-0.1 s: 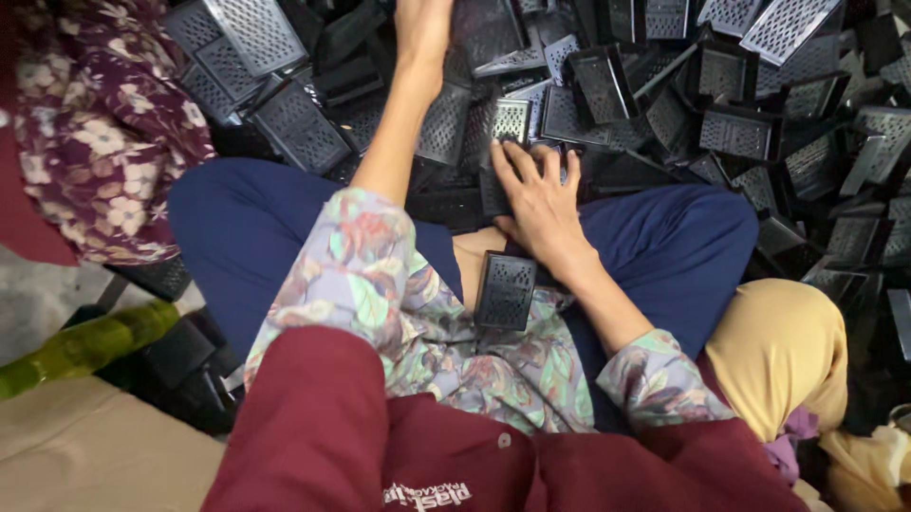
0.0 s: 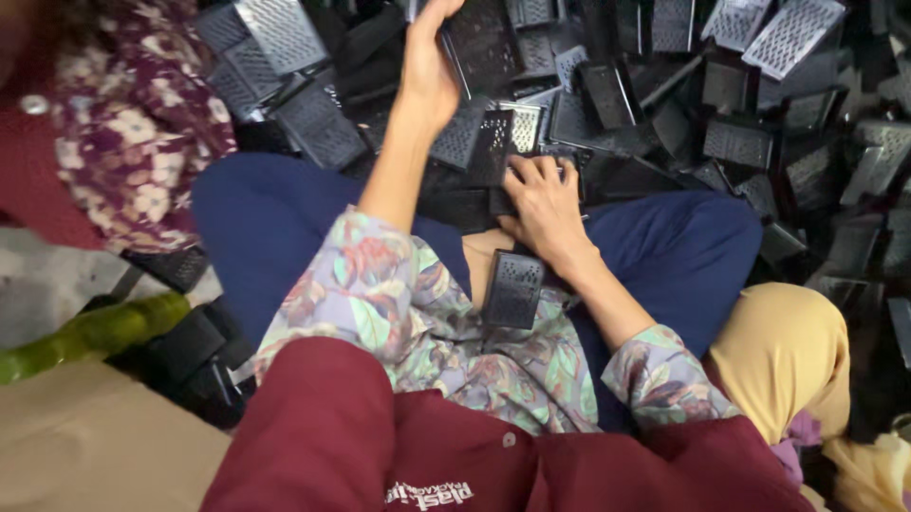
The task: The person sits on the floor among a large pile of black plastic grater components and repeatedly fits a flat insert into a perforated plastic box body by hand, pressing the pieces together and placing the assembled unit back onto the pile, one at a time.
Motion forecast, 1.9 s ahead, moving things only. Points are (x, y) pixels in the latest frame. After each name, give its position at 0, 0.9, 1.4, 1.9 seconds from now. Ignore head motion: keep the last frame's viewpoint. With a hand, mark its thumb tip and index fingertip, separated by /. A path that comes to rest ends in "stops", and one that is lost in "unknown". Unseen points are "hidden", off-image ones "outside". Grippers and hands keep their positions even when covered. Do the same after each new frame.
black perforated grater box body: (478, 51) (505, 164) (476, 168) (482, 191)
left hand: outside (488, 126)/(516, 118) (434, 120)/(470, 135) (459, 136)/(476, 147)
right hand: (506, 218)/(506, 158) (511, 166)/(515, 131) (486, 213)/(495, 168) (501, 242)/(482, 200)

